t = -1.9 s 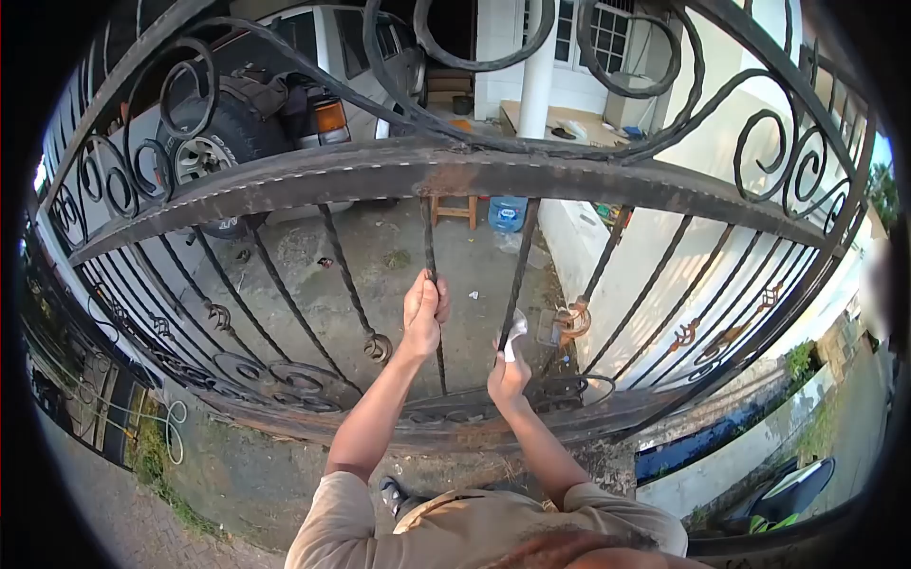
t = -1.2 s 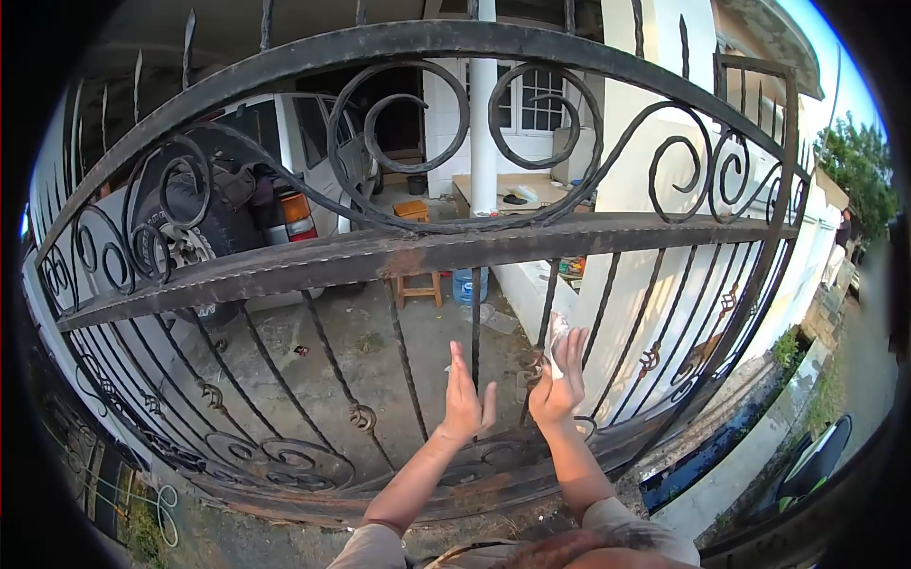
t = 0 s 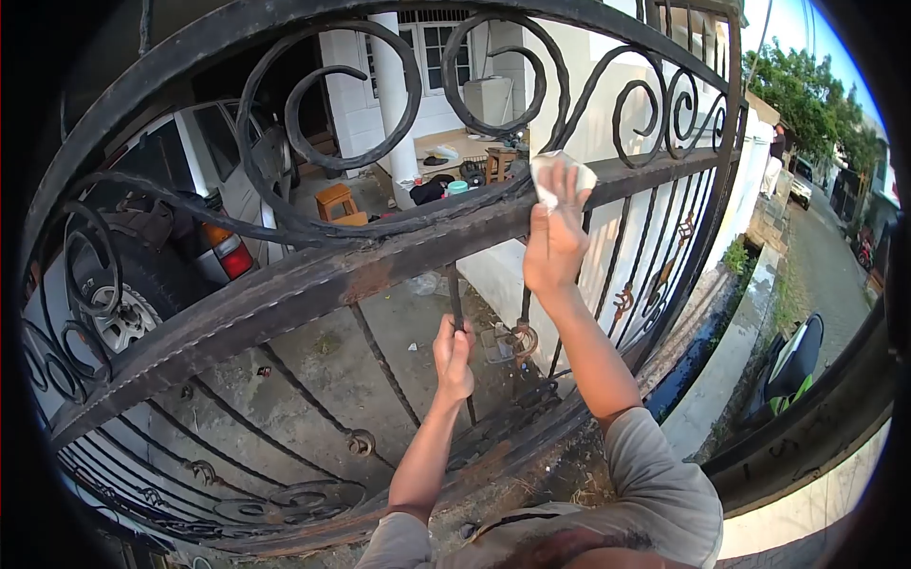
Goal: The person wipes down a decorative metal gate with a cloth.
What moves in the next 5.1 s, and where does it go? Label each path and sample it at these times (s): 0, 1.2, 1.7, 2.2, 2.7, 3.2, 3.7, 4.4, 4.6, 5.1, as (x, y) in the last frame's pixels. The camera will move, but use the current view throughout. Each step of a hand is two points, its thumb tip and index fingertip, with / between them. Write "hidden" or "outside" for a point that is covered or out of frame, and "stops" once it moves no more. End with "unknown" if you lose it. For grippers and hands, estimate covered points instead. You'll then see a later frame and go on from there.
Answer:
white rust-stained cloth: (562, 182) (647, 168) (630, 178) (662, 176) (685, 169) (648, 243) (640, 258) (633, 274) (632, 274) (629, 296)
left hand: (468, 334)/(468, 330) (469, 309)/(464, 313) (561, 318)/(553, 286) (580, 283)/(564, 270) (576, 283)/(575, 286) (579, 281)/(576, 283) (576, 281)/(572, 282) (581, 281)/(575, 281) (580, 283)/(575, 282) (579, 281)/(570, 274)
right hand: (538, 205)/(544, 173) (640, 179)/(632, 166) (626, 199)/(624, 187) (655, 195)/(657, 178) (673, 179)/(675, 169) (647, 254)/(647, 247) (649, 254)/(633, 260) (639, 277)/(626, 279) (637, 280)/(630, 276) (633, 302)/(621, 300)

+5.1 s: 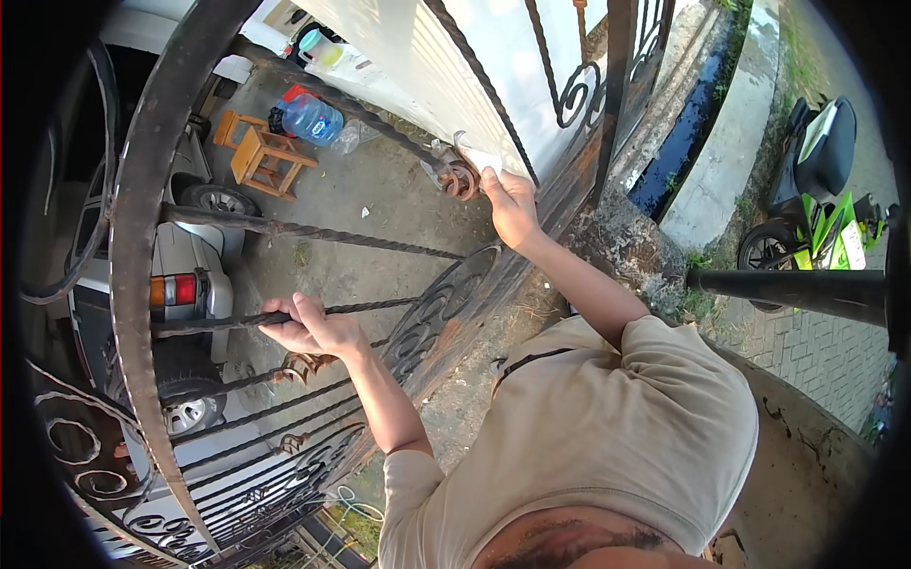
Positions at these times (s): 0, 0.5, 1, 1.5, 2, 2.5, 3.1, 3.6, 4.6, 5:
white rust-stained cloth: (478, 156) (433, 151) (471, 158) (521, 200) (471, 166) (462, 169) (523, 192) (466, 166) (501, 73) (455, 46)
left hand: (292, 293)/(274, 294) (294, 296)/(279, 301) (297, 298)/(285, 302) (364, 290)/(288, 314) (407, 185)/(411, 140) (363, 195)/(424, 135) (455, 186)/(427, 161) (459, 206)/(435, 182) (455, 142)/(463, 150) (468, 143)/(468, 163)
right hand: (484, 172)/(468, 167) (449, 137)/(467, 155) (494, 170)/(476, 185) (550, 198)/(527, 195) (475, 184)/(463, 164) (468, 195)/(459, 167) (528, 197)/(512, 184) (465, 142)/(452, 160) (526, 82)/(505, 96) (484, 28)/(455, 41)

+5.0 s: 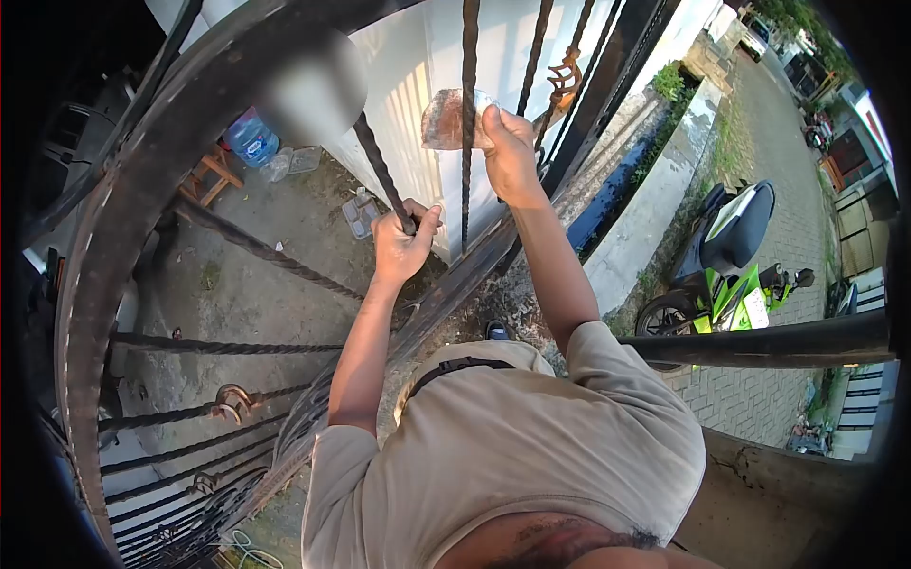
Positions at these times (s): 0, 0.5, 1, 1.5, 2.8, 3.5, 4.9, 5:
white rust-stained cloth: (457, 119) (446, 155) (451, 193) (456, 195) (460, 194) (474, 176) (449, 194) (448, 195)
left hand: (434, 208)/(429, 226) (420, 205)/(425, 240) (418, 196)/(418, 236) (421, 197)/(423, 230) (211, 371)/(244, 358) (241, 346)/(276, 328) (221, 362)/(257, 355) (224, 366)/(259, 359)
right hand: (489, 112)/(456, 114) (479, 143)/(452, 154) (475, 181)/(455, 191) (481, 181)/(463, 197) (477, 179)/(463, 194) (492, 166)/(473, 178) (478, 183)/(458, 192) (474, 186)/(456, 194)

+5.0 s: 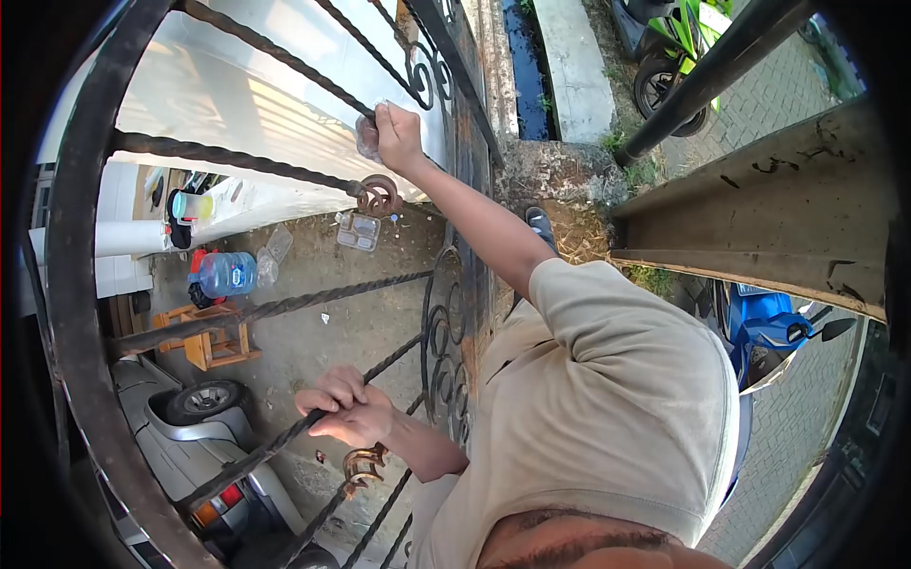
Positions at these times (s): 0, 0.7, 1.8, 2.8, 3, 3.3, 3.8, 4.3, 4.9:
white rust-stained cloth: (369, 135) (369, 101) (396, 133) (391, 198) (388, 196) (389, 184) (403, 179) (413, 200) (426, 120)
left hand: (307, 438)/(336, 406) (297, 376)/(328, 358) (303, 293)/(321, 297) (340, 373)/(332, 388) (348, 378)/(332, 389) (343, 371)/(334, 388) (339, 368)/(338, 386) (338, 367)/(333, 383) (340, 161)/(307, 165)
right hand: (379, 107)/(375, 128) (382, 78)/(381, 96) (407, 116)/(398, 138) (400, 172)/(395, 192) (403, 175)/(398, 194) (399, 173)/(397, 189) (404, 166)/(390, 184) (419, 188)/(421, 204) (431, 123)/(424, 131)

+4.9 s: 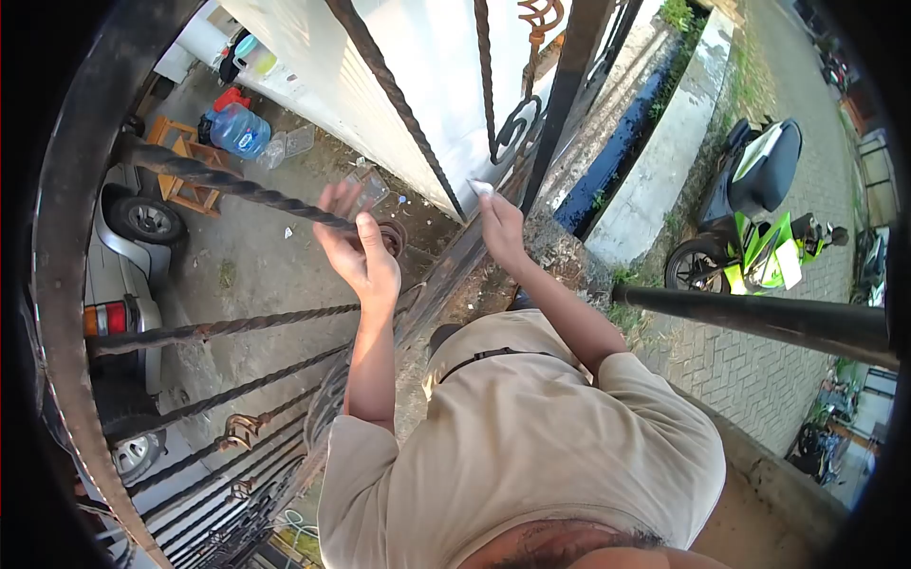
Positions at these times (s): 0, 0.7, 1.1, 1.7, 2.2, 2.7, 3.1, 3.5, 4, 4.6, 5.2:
white rust-stained cloth: (480, 189) (397, 147) (414, 147) (436, 173) (409, 122) outside (370, 44) (351, 8) (441, 124) (366, 72) outside
left hand: (365, 219)/(335, 197) (370, 219)/(377, 230) (373, 224)/(374, 229) (354, 255)/(374, 215) (344, 274)/(373, 222) (341, 278)/(377, 221) (341, 276)/(378, 222) (337, 269)/(377, 224) (347, 265)/(374, 230) (370, 187)/(257, 219) (413, 104)/(424, 116)
right hand: (481, 198)/(471, 195) (422, 98)/(406, 129) (420, 96)/(397, 122) (454, 192)/(432, 187) (417, 153)/(394, 142) (391, 64)/(353, 55) (378, 106)/(358, 91) (359, 66)/(340, 57) (439, 143)/(427, 109) (414, 64)/(380, 83) outside

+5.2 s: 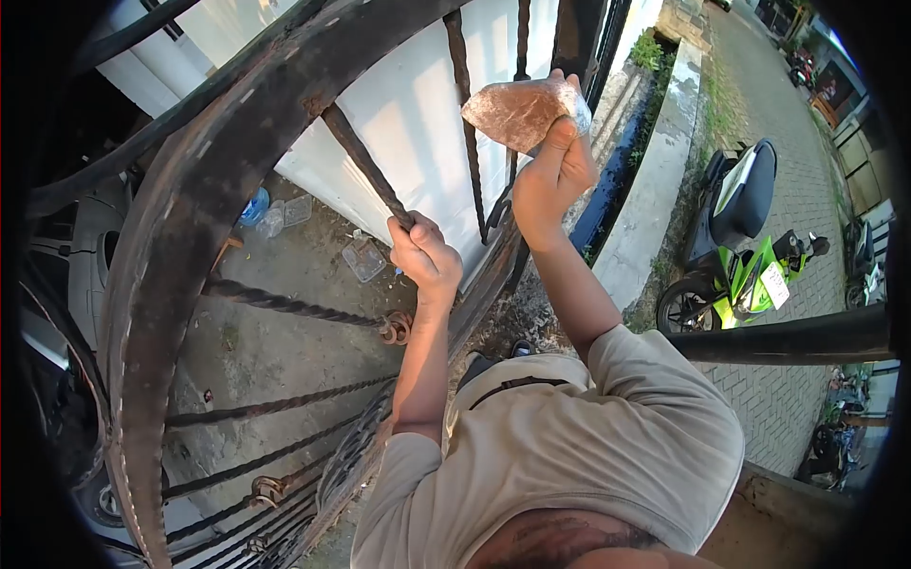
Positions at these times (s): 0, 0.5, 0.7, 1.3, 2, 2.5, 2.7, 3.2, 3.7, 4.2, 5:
white rust-stained cloth: (524, 114) (482, 162) (472, 70) (484, 205) (454, 152) (463, 177) (471, 201) (529, 227) (558, 135) (570, 134) (602, 133)
left hand: (416, 221)/(424, 224) (423, 225)/(427, 231) (419, 227)/(422, 225) (420, 230)/(421, 227) (411, 226)/(421, 237) (411, 230)/(421, 233) (414, 231)/(422, 233) (511, 226)/(481, 221) (459, 78)/(463, 94) (470, 166)/(472, 176) (370, 352)/(373, 361)
right hand: (563, 121)/(556, 87) (485, 180)/(480, 189) (502, 76)/(489, 114) (492, 190)/(467, 193) (485, 122)/(457, 149) (488, 169)/(479, 194) (492, 199)/(482, 222) (545, 228)/(540, 247) (566, 138)/(554, 155) (532, 125)/(521, 138) (626, 154)/(611, 113)

